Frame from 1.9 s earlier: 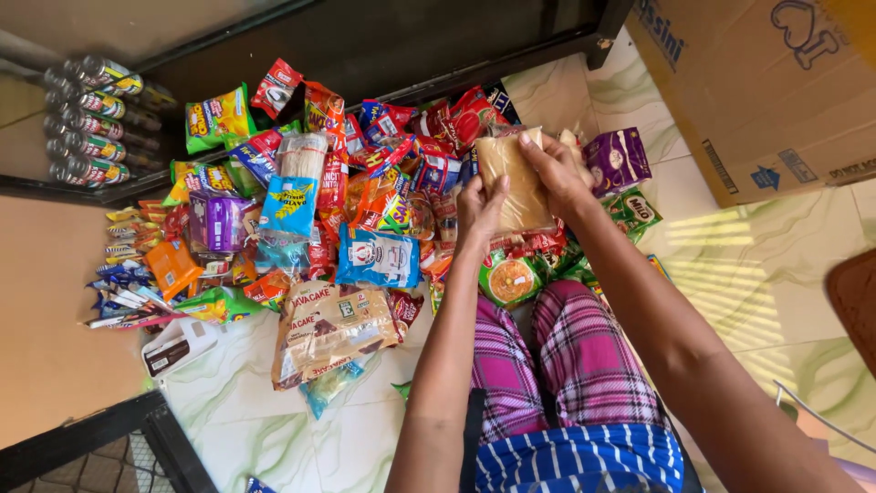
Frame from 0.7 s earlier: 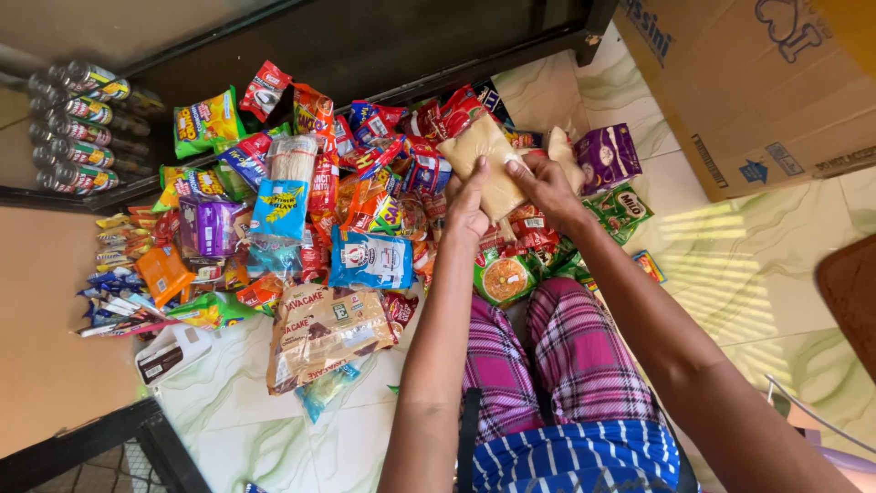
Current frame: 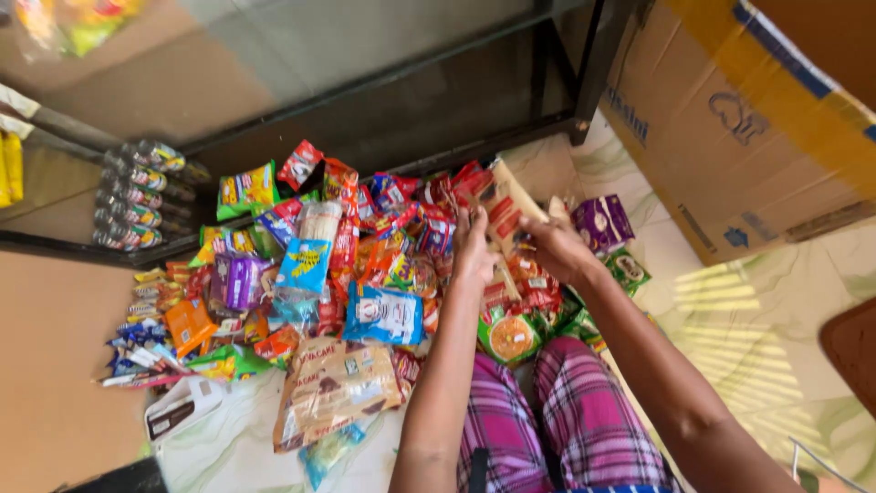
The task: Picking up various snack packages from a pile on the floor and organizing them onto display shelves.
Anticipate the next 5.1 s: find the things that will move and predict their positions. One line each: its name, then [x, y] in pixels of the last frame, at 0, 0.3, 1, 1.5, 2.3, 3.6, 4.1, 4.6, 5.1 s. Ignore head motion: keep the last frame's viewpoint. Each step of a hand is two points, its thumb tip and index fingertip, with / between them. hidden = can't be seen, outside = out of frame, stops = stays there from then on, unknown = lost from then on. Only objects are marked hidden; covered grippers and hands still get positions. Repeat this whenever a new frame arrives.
light brown sugar packet with red label: [508, 205] [512, 143] outside outside hidden outside hidden hidden hidden
light brown sugar packet with red label: [500, 282] [500, 282] [500, 282] [500, 282] [500, 282] [500, 282] [500, 282] [500, 282] [467, 281]
left hand: [482, 205]/[462, 201] [505, 172]/[484, 138] outside outside outside outside unknown
right hand: [526, 214]/[518, 211] [535, 170]/[531, 156] outside outside outside outside unknown

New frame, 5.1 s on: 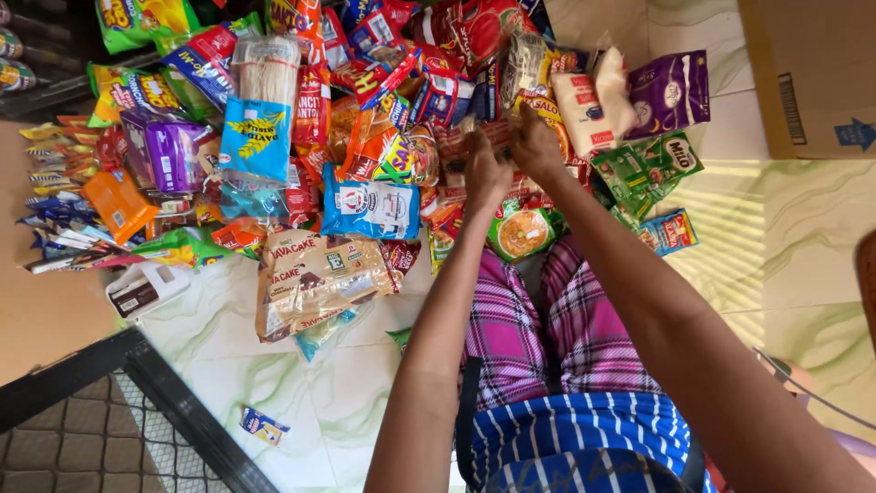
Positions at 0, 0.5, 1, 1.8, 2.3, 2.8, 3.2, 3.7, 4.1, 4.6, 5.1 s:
light brown sugar packet with red label: [502, 151] [509, 164] [525, 157] [519, 87] [531, 87] [606, 23] hidden hidden hidden hidden hidden
left hand: [498, 155]/[474, 123] [501, 140]/[478, 125] [508, 122]/[508, 130] [541, 92]/[526, 76] [533, 95]/[533, 64] [566, 23]/outside unknown
right hand: [514, 124]/[522, 98] [520, 133]/[517, 132] [536, 110]/[529, 112] [566, 62]/[543, 65] [561, 61]/[566, 40] [607, 28]/[585, 9] unknown

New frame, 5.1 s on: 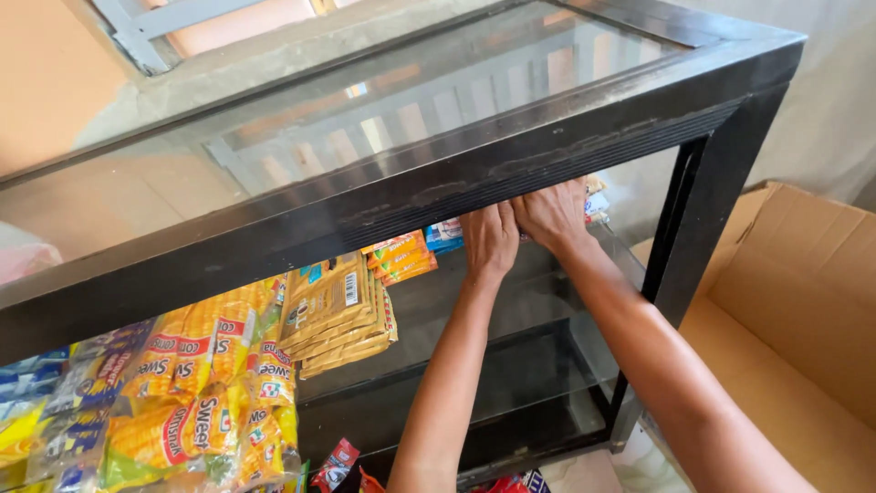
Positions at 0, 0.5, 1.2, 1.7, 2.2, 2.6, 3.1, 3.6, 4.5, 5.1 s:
left hand: [505, 196]/[496, 176] [511, 212]/[500, 184] [513, 216]/[494, 183] unknown

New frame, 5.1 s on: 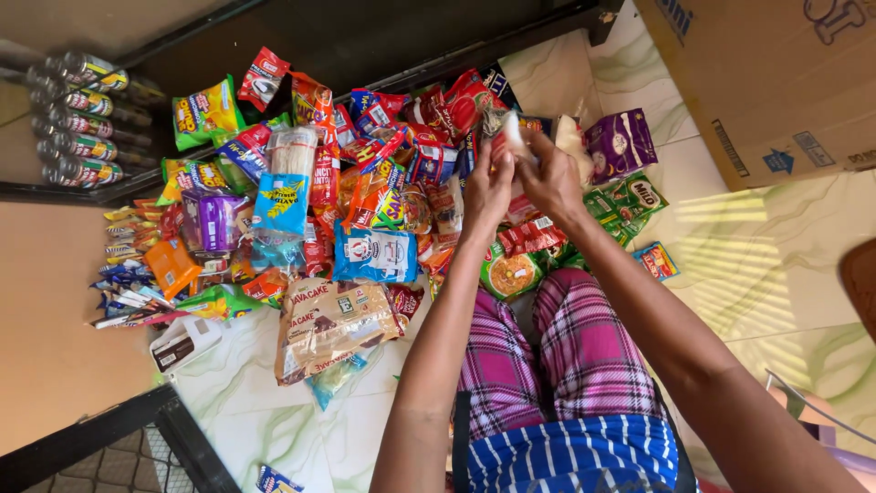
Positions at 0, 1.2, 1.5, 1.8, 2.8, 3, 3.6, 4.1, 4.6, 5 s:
white sugar packet with red label: [509, 141] [474, 168] [496, 182] [498, 184] [491, 181] [492, 182] [530, 139] hidden hidden hidden
left hand: [506, 154]/[479, 140] [473, 158]/[476, 143] [471, 157]/[490, 154] [455, 178]/[449, 166] [494, 174]/[465, 138] [493, 180]/[459, 141] [497, 125]/[508, 99] outside unknown
right hand: [516, 157]/[524, 132] [478, 194]/[499, 153] [506, 195]/[502, 165] [520, 174]/[503, 169] [515, 168]/[499, 148] [505, 173]/[493, 150] [523, 134]/[529, 62] outside unknown

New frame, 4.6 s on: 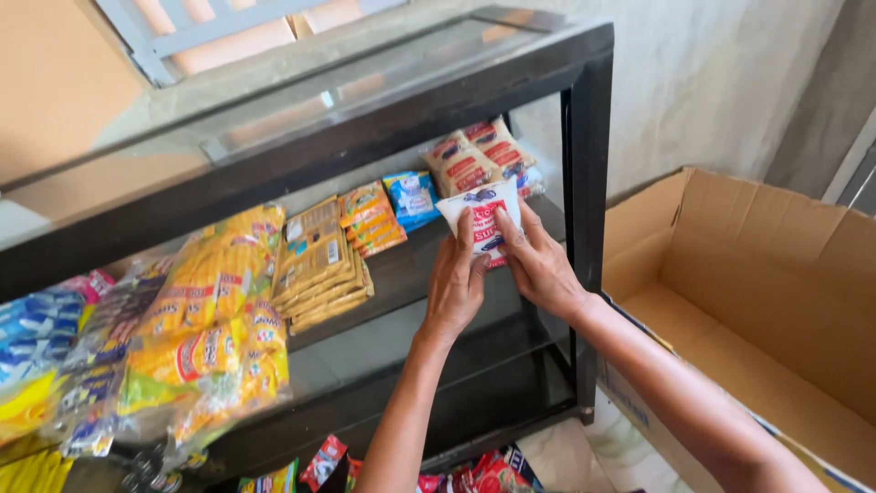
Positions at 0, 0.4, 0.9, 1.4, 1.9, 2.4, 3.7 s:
white sugar packet with red label: [485, 223] [482, 205] [490, 139] [500, 162] hidden hidden hidden
left hand: [488, 258]/[466, 209] [478, 234]/[455, 184] [489, 148]/[472, 109] [484, 167]/[467, 133] [485, 168]/[471, 136] [498, 180]/[480, 147] [503, 201]/[487, 159]
right hand: [508, 250]/[497, 210] [508, 231]/[492, 179] [510, 132]/[502, 98] [493, 110]/[500, 99] [476, 131]/[479, 118] [468, 135]/[467, 118] [463, 152]/[460, 129]

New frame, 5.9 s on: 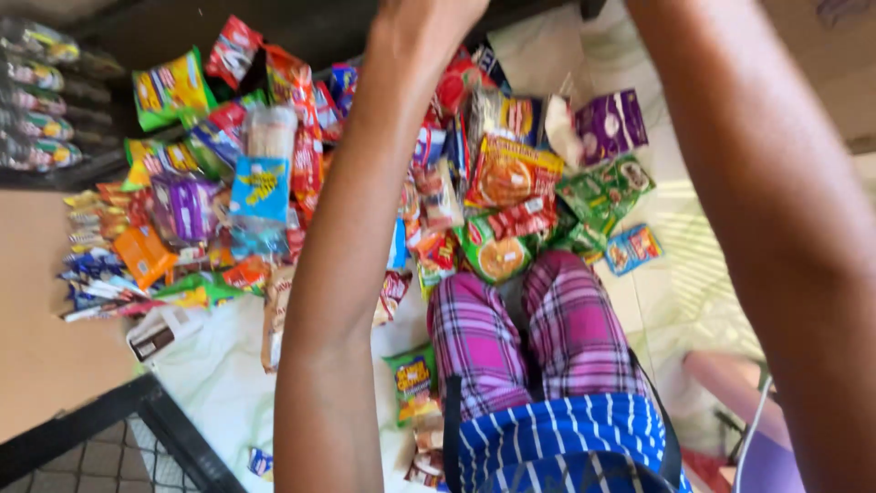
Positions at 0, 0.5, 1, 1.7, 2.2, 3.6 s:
small brown sugar packet with red label: [438, 194] [438, 194] [427, 185] [501, 104] outside outside

